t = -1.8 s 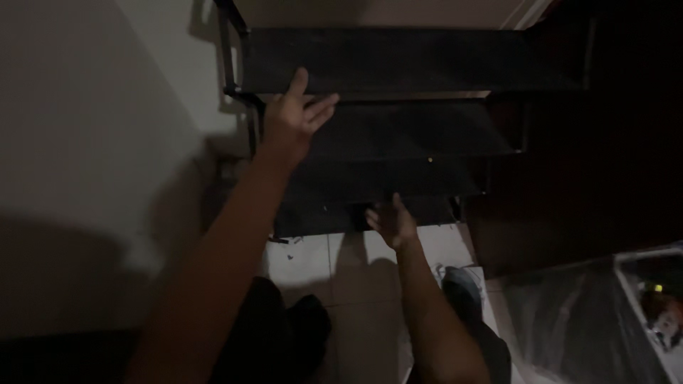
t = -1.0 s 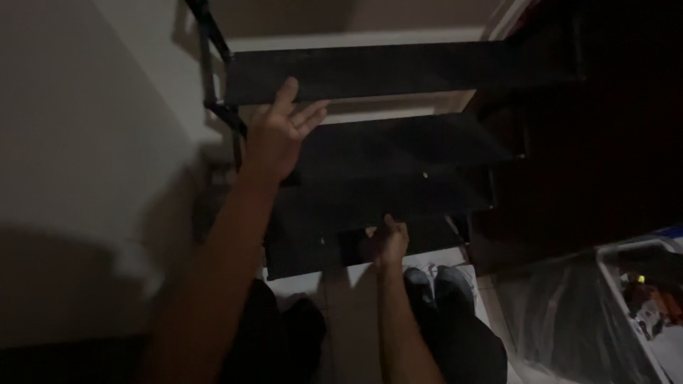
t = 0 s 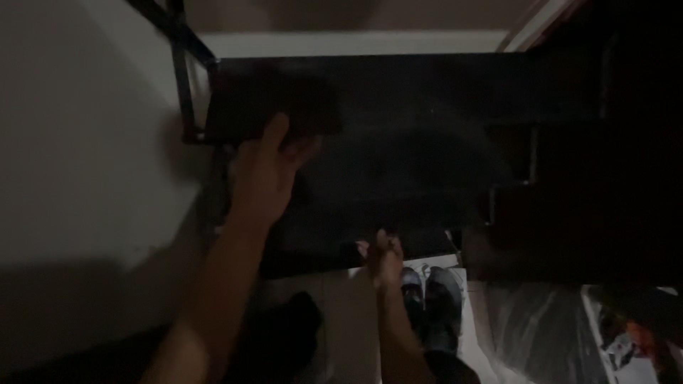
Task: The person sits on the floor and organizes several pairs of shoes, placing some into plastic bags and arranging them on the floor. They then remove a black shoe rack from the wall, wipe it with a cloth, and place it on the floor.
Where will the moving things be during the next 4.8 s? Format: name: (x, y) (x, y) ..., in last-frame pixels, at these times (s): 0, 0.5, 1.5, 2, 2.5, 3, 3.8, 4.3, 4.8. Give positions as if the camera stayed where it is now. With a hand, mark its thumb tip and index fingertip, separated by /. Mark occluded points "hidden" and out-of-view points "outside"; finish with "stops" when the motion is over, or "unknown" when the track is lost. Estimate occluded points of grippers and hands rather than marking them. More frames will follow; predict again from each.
black shoe rack: (384, 149) (400, 139) (395, 139) (418, 63) stops
yellow and gray cloth: hidden hidden hidden hidden hidden outside outside outside (475, 292)
left hand: (281, 117)/(302, 118) (282, 101)/(301, 102) (262, 85)/(284, 88) (287, 182)/(292, 179) (291, 203)/(299, 198) (375, 235)/(346, 220) (556, 291)/(536, 261) outside (344, 319)/(360, 279)
right hand: (389, 245)/(383, 238) (400, 247)/(396, 253) (410, 283)/(408, 282) (420, 242)/(406, 230) (443, 206)/(437, 189) outside outside outside (503, 294)/(503, 271)

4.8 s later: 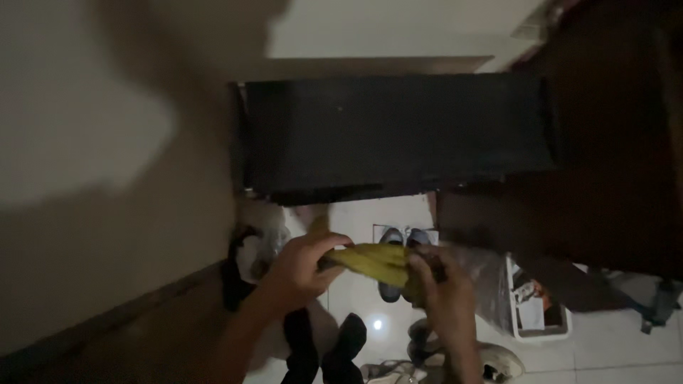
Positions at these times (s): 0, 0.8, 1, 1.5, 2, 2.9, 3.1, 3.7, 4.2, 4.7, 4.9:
yellow and gray cloth: (382, 265) (297, 131) (293, 120) (310, 150) (380, 245) (357, 211) (358, 203) (303, 139) (396, 125) (526, 133) (455, 153)
left hand: (337, 269)/(346, 252) (286, 124)/(290, 123) (273, 138)/(275, 123) (285, 148)/(279, 120) (295, 237)/(307, 199) (378, 261)/(398, 232) (270, 160)/(258, 130) (282, 167)/(253, 138) (272, 158)/(273, 128) (272, 165)/(270, 133) (303, 182)/(309, 140)
right hand: (412, 261)/(418, 249) (307, 122)/(323, 90) (291, 158)/(304, 120) (363, 138)/(361, 126) (508, 257)/(499, 249) (340, 226)/(341, 212) (308, 198)/(312, 180) (290, 176)/(289, 150) (376, 152)/(378, 141) (491, 137)/(507, 121) (426, 186)/(430, 162)

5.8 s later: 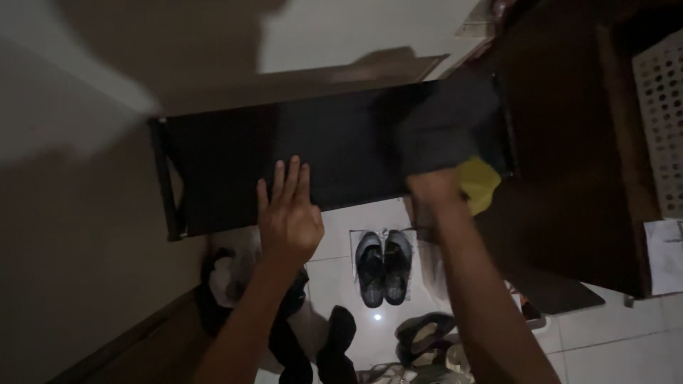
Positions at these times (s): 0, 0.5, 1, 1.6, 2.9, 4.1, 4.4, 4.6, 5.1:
yellow and gray cloth: (454, 144) (422, 128) (466, 157) (336, 197) (351, 162) (447, 162) (449, 172) (451, 170) (415, 181)
left hand: (309, 206)/(299, 167) (310, 202)/(299, 167) (310, 205)/(299, 172) (318, 205)/(298, 173) (327, 202)/(301, 176) (380, 203)/(362, 161) (379, 204)/(363, 161) (378, 199)/(365, 160) (364, 204)/(363, 161)
right hand: (393, 160)/(398, 131) (384, 143)/(408, 96) (438, 181)/(464, 146) (307, 220)/(308, 185) (325, 173)/(326, 142) (487, 162)/(489, 166) (486, 189)/(487, 193) (460, 189)/(459, 186) (420, 206)/(436, 182)

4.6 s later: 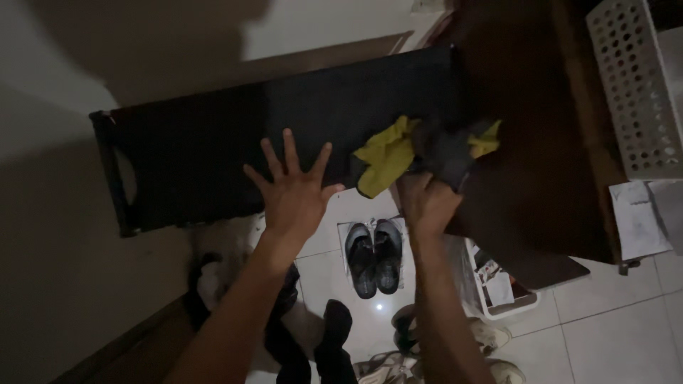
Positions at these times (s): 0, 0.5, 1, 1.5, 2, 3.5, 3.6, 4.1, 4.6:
yellow and gray cloth: (422, 151) (382, 165) (391, 153) (341, 159) (394, 136) (111, 172) (113, 182) (141, 192) (118, 184)
left hand: (344, 187)/(327, 148) (332, 194)/(325, 149) (322, 192)/(322, 151) (317, 209)/(302, 154) (204, 214)/(102, 205) (144, 231)/(65, 225) (139, 232)/(62, 223) (136, 239)/(119, 221) (132, 240)/(119, 220)
right hand: (431, 170)/(431, 166) (390, 190)/(402, 164) (418, 153)/(430, 166) (344, 186)/(347, 194) (398, 151)/(410, 159) (115, 170)/(107, 160) (128, 192)/(122, 190) (151, 158)/(155, 172) (128, 177)/(124, 152)

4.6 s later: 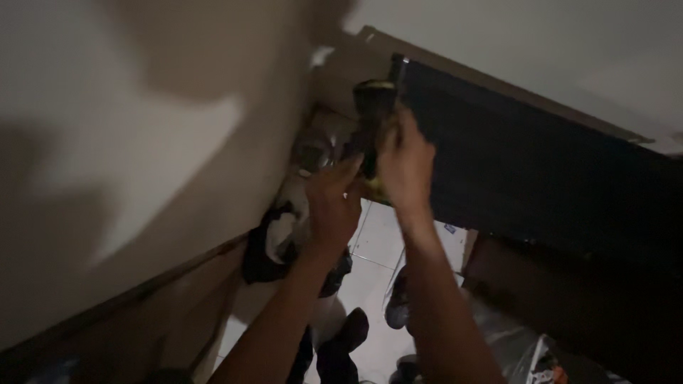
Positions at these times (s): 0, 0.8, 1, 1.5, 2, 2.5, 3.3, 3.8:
black shoe rack: (518, 171) (518, 171) (529, 181) (544, 176) (558, 265) outside outside outside
yellow and gray cloth: (374, 128) (512, 320) (539, 288) (531, 258) (522, 377) outside outside outside
left hand: (354, 180)/(359, 158) (383, 163)/(353, 150) (405, 144)/(378, 150) (385, 150)/(372, 166) (381, 226)/(358, 192) outside/(435, 352) outside outside
right hand: (392, 128)/(398, 106) (575, 286)/(545, 272) (585, 270)/(544, 266) (567, 231)/(550, 226) (556, 340)/(545, 330) outside outside outside

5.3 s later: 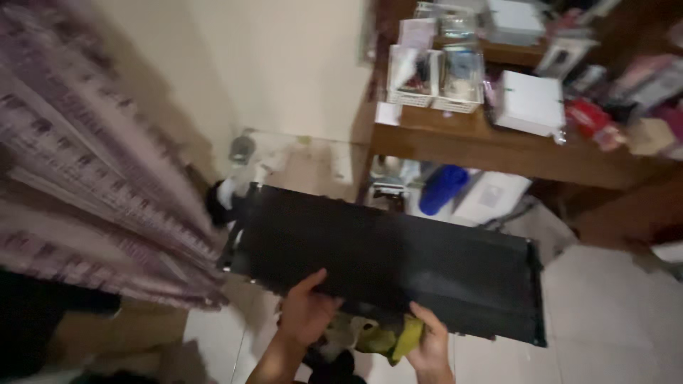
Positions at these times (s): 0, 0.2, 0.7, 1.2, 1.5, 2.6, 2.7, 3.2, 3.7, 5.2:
black shoe rack: (390, 265) (370, 287) (268, 366) outside outside outside outside outside outside outside
yellow and gray cloth: (390, 337) (386, 355) outside outside outside outside outside outside outside outside
brown wooden door: (117, 336) (117, 336) (117, 336) (117, 336) (117, 336) (95, 324) (109, 314) (150, 284) (161, 292) (233, 163)
left hand: (322, 270)/(329, 260) (289, 311)/(293, 293) outside outside outside outside outside outside outside outside
right hand: (418, 303)/(410, 307) (405, 326)/(393, 322) (328, 376)/(314, 373) outside outside outside outside (14, 355)/(7, 338) (47, 354)/(33, 339) (278, 250)/(259, 226)

